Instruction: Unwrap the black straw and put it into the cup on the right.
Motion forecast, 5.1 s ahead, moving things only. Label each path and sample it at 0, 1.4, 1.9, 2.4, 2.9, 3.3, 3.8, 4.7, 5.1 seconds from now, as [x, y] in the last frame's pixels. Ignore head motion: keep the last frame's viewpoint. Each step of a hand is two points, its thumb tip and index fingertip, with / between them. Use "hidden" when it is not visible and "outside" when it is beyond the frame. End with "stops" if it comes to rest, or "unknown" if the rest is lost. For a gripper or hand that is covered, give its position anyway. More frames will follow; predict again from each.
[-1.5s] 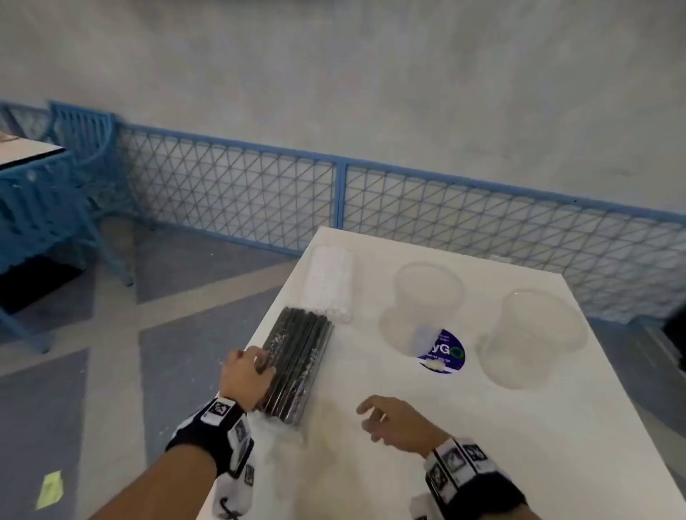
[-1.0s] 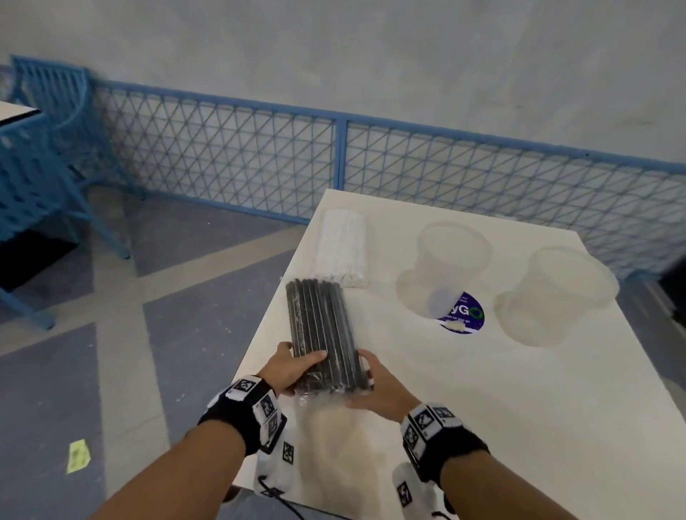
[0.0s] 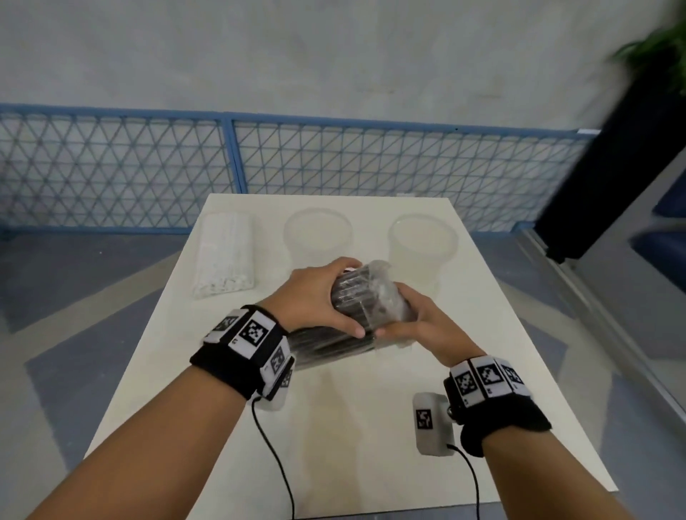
plastic pack of black straws: [338, 322] [396, 341] [391, 356] [381, 356] [374, 362] [371, 364] [371, 368] [360, 366] [356, 362]
left hand: [367, 333]/[364, 269] [404, 332]/[402, 297] [407, 351]/[414, 310] [400, 388]/[398, 304] [383, 385]/[399, 311] [380, 382]/[386, 328] [406, 376]/[407, 301] [388, 365]/[383, 328] [379, 368]/[380, 327]
right hand: [376, 334]/[372, 291] [496, 270]/[504, 260] [408, 317]/[404, 295] [419, 323]/[411, 313] [412, 326]/[410, 325] [396, 336]/[392, 321] [401, 320]/[396, 320] [403, 324]/[400, 307] [397, 310]/[396, 308]

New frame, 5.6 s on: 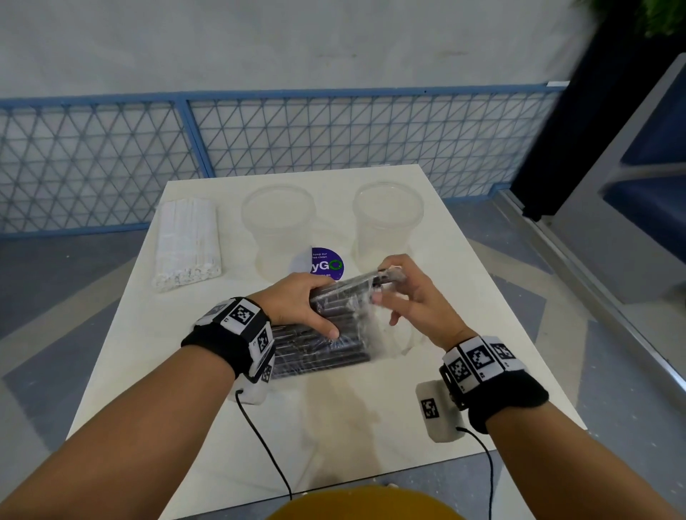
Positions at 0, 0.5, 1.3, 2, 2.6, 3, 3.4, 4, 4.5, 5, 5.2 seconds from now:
plastic pack of black straws: [318, 336] [320, 340] [325, 324] [311, 335] [324, 332] [314, 338] [312, 342] [310, 346] [289, 360] [308, 357] [308, 357]
bunch of wrapped black straws: [345, 289] [350, 292] [359, 286] [365, 295] [371, 283] [377, 277] [379, 269] [419, 259] [452, 251] [461, 245] [474, 221]
left hand: [339, 337]/[341, 302] [324, 345]/[337, 298] [254, 297]/[262, 308] [241, 312]/[247, 318] [352, 335]/[340, 298] [336, 337]/[332, 300] [329, 336]/[325, 304] [335, 343]/[334, 300] [315, 364]/[321, 336] [361, 220]/[359, 232] [366, 211]/[354, 225]
right hand: [372, 294]/[375, 276] [379, 287]/[375, 277] [417, 298]/[409, 280] [401, 271]/[412, 278] [408, 244]/[414, 254] [412, 245]/[424, 239] [398, 248]/[392, 248] [419, 236]/[410, 240] [438, 233]/[439, 237] [458, 217]/[459, 220] [471, 197]/[472, 201]

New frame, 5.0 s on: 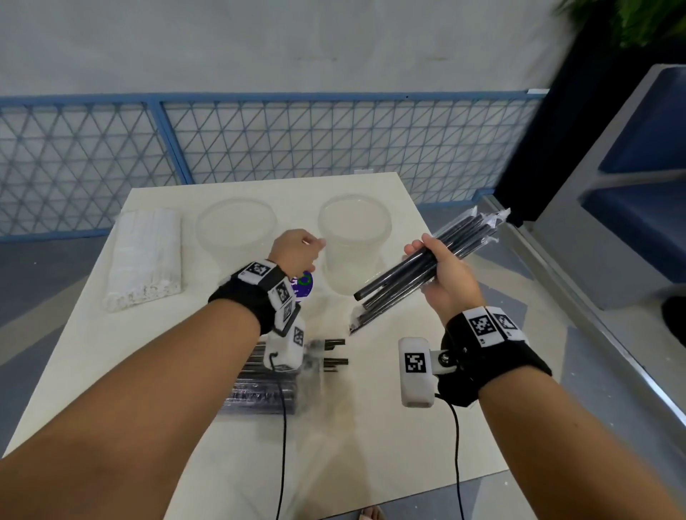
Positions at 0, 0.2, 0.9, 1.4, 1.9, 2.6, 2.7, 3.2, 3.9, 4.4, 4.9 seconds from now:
plastic pack of black straws: [263, 386] [263, 386] [263, 386] [263, 386] [246, 379] [241, 367] [241, 364] [246, 349] [266, 340] [274, 339] [287, 346]
clear plastic cup: [354, 240] [355, 238] [353, 254] [352, 258] [344, 262] stops
bunch of wrapped black straws: [426, 266] [439, 240] [386, 215] [361, 242] stops
bunch of wrapped black straws: hidden hidden hidden hidden hidden [324, 337] [324, 328] [322, 320] [335, 288] [357, 290] [376, 280]
left hand: [324, 238]/[321, 250] [330, 227]/[319, 241] [334, 252]/[327, 258] [334, 250]/[316, 251] [283, 349]/[278, 342] [268, 315]/[269, 321] [265, 311]/[266, 317] [255, 295]/[259, 302] [264, 285]/[270, 290] [274, 284]/[279, 291] [287, 288]/[290, 294]
right hand: [422, 236]/[422, 240] [436, 215]/[436, 221] [362, 218]/[373, 205] [368, 213]/[409, 189] [342, 359]/[331, 337] [331, 338]/[332, 331] [334, 332]/[336, 325] [316, 337]/[311, 308] [341, 282]/[352, 266] [351, 285]/[355, 277] [344, 284]/[346, 277]

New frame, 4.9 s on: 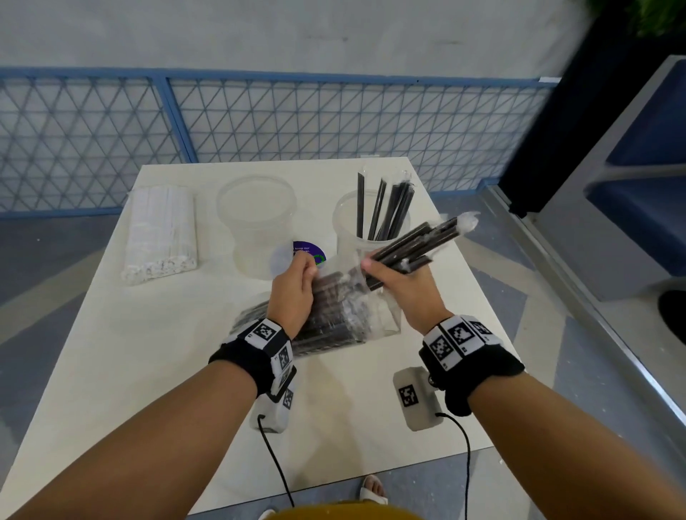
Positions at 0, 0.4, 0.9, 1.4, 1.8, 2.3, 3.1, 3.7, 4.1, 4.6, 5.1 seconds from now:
plastic pack of black straws: [311, 318] [305, 334] [293, 361] [293, 361] [293, 361] [293, 361] [298, 356] [306, 342] [307, 341] [321, 324] [328, 333]
clear plastic cup: [367, 238] [367, 238] [367, 238] [379, 254] stops
bunch of wrapped black straws: [399, 257] [429, 250] [442, 252] [479, 197] [394, 233] [392, 231] hidden hidden hidden hidden hidden
left hand: [308, 264]/[311, 270] [319, 285]/[320, 292] [343, 224]/[323, 222] [353, 246]/[345, 241] [355, 247]/[347, 241] [357, 244]/[349, 236] [320, 328]/[312, 327] [321, 297]/[321, 303] [327, 291]/[328, 298] [314, 278]/[314, 285] [321, 283]/[319, 291]
right hand: [367, 260]/[369, 254] [398, 244]/[388, 255] [430, 222]/[429, 230] [484, 170]/[468, 178] [379, 219]/[388, 211] [388, 208]/[379, 211] [393, 303]/[385, 310] [353, 316]/[355, 299] [343, 313]/[341, 305] [397, 256]/[402, 256] [411, 247]/[393, 254]

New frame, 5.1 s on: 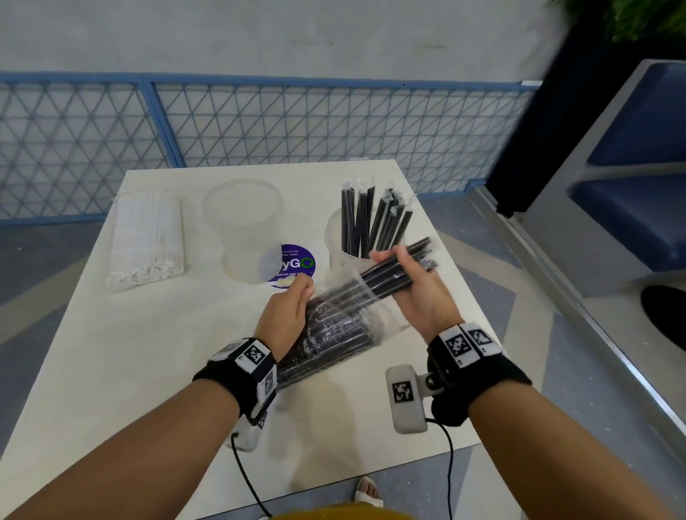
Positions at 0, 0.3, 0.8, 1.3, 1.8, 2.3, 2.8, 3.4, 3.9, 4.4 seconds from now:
plastic pack of black straws: [316, 335] [320, 337] [302, 364] [297, 365] [297, 365] [297, 365] [297, 365] [297, 365] [311, 363] [315, 350]
clear plastic cup: [359, 249] [359, 249] [359, 249] [370, 253] [378, 254] [371, 258] [371, 259] [373, 265] stops
bunch of wrapped black straws: [370, 284] [393, 278] [459, 227] [434, 198] [390, 219] [367, 223] [386, 238] hidden hidden hidden
left hand: [309, 285]/[307, 293] [317, 288]/[314, 294] [312, 318]/[314, 318] [339, 242]/[331, 242] [348, 244]/[341, 241] [348, 245]/[340, 241] [349, 243]/[344, 239] [339, 247]/[329, 245] [320, 329]/[318, 328] [340, 301]/[339, 310]
right hand: [397, 247]/[379, 255] [381, 262]/[380, 262] [451, 196]/[456, 198] [416, 181]/[424, 178] [374, 203]/[416, 157] [338, 198]/[356, 176] [377, 231]/[382, 197] [447, 212]/[455, 202] [378, 336]/[365, 334] [359, 325]/[359, 325]

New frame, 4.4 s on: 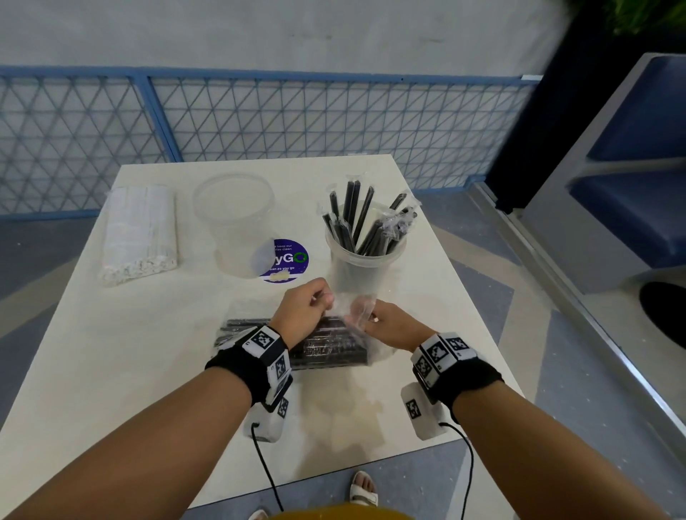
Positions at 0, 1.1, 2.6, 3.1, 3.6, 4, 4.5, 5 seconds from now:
plastic pack of black straws: [302, 343] [329, 336] [316, 360] [300, 368] stops
bunch of wrapped black straws: hidden [369, 300] [454, 256] [454, 231] [443, 201] [379, 214] [375, 221] hidden
left hand: [329, 295]/[328, 304] [332, 282]/[326, 294] [327, 298]/[319, 308] [340, 236]/[323, 228] [345, 251]/[326, 231] [344, 252]/[326, 231] [343, 249]/[323, 229] [324, 255]/[312, 251]
right hand: [348, 319]/[349, 319] [369, 285]/[369, 284] [460, 219]/[466, 227] [475, 193]/[479, 200] [441, 169]/[451, 171] [362, 211]/[382, 185] [378, 199]/[371, 182] [421, 204]/[425, 203]

